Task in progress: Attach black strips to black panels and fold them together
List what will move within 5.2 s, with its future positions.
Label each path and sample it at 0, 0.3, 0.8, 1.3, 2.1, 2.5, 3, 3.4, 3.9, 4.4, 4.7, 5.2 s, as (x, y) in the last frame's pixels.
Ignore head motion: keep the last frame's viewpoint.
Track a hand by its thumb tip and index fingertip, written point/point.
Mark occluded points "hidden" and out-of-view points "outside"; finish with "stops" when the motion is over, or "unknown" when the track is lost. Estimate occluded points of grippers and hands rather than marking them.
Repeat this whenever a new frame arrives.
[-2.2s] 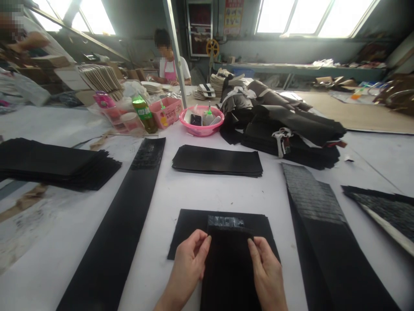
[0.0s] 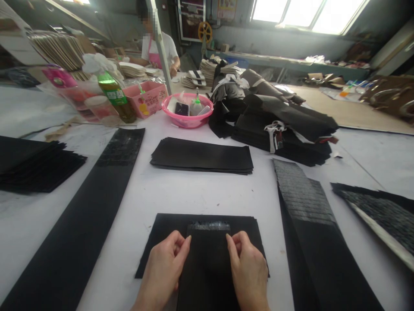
black fabric strip: (208, 275) (207, 275) (207, 280) (207, 284) (211, 299) (208, 306) (207, 306) (208, 308) (206, 309) (206, 307) (206, 302) (207, 301)
left hand: (193, 236)/(184, 256) (192, 236)/(184, 255) (190, 234)/(184, 252) (189, 236)/(184, 253) (198, 249)/(208, 238) (197, 251)/(207, 238) (197, 236)/(200, 239) (199, 233)/(205, 230) (201, 236)/(208, 229) (200, 237)/(209, 228) (201, 239)/(212, 227) (204, 240)/(217, 227)
right hand: (230, 235)/(231, 248) (230, 235)/(232, 249) (228, 235)/(231, 248) (230, 235)/(232, 248) (231, 236)/(235, 247) (221, 231)/(218, 224) (218, 229)/(216, 226) (217, 231)/(211, 228) (217, 232)/(209, 231) (224, 235)/(212, 230) (222, 234)/(216, 233) (226, 233)/(224, 233)

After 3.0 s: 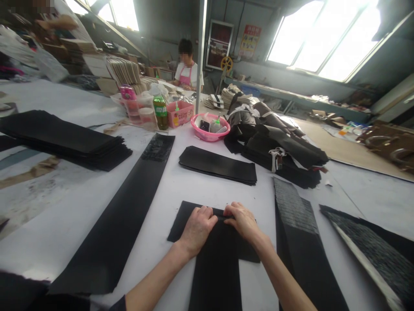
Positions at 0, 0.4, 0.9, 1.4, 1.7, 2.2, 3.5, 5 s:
left hand: (213, 220)/(215, 223) (215, 218)/(219, 217) (216, 221)/(221, 217) (214, 222)/(221, 217) (215, 223)/(223, 216) (217, 224)/(227, 217) (214, 219)/(218, 218) (204, 217)/(209, 216)
right hand: (228, 219)/(226, 216) (227, 220)/(222, 217) (227, 221)/(221, 219) (231, 224)/(223, 219) (231, 222)/(226, 222) (233, 223)/(231, 223) (225, 224)/(220, 216) (229, 221)/(213, 216)

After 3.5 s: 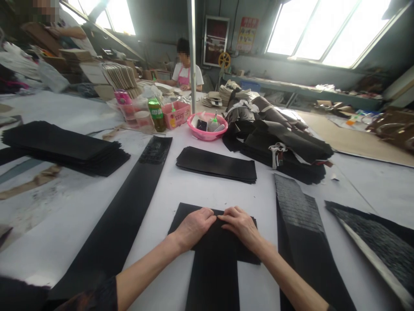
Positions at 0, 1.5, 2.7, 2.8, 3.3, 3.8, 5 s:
black fabric strip: (215, 268) (213, 264) (215, 267) (216, 268) (215, 271) (214, 279) outside
left hand: (211, 221)/(215, 220) (201, 219)/(206, 218) (198, 222)/(207, 216) (198, 222)/(206, 217) (194, 223)/(205, 217) (206, 227)/(206, 214) (217, 246)/(214, 241)
right hand: (222, 226)/(217, 217) (226, 223)/(210, 218) (234, 229)/(229, 225) (235, 230)/(230, 225) (225, 224)/(226, 218) (220, 227)/(222, 226) (234, 244)/(229, 243)

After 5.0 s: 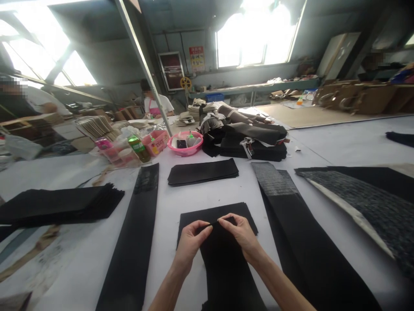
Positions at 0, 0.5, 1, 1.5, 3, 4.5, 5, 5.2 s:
black fabric strip: (226, 270) (226, 274) (227, 280) (227, 282) (224, 277) (232, 262) stops
left hand: (213, 227)/(212, 226) (215, 229)/(214, 232) (217, 234)/(216, 236) (220, 232)/(219, 237) (215, 232)/(215, 236) (221, 222)/(218, 230) (221, 222)/(220, 230) (221, 225)/(220, 222)
right hand: (222, 219)/(221, 222) (220, 228)/(217, 229) (224, 232)/(221, 234) (226, 234)/(224, 236) (223, 234)/(225, 239) (241, 230)/(243, 230) (245, 226)/(243, 228) (245, 226)/(243, 229)

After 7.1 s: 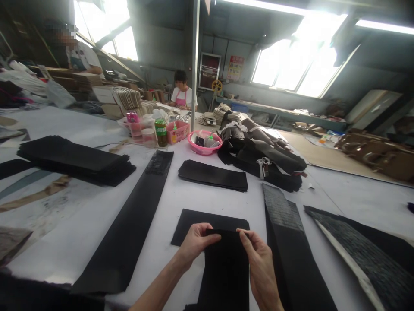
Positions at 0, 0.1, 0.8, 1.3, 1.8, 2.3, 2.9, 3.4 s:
black fabric strip: (226, 273) (227, 272) (215, 281) (281, 192) (247, 182) (216, 172) stops
left hand: (220, 235)/(214, 238) (221, 233)/(212, 239) (227, 236)/(222, 238) (214, 250)/(215, 211) (194, 210)/(195, 206) (190, 161)/(186, 159) (174, 187)/(174, 181) (83, 282)/(83, 271)

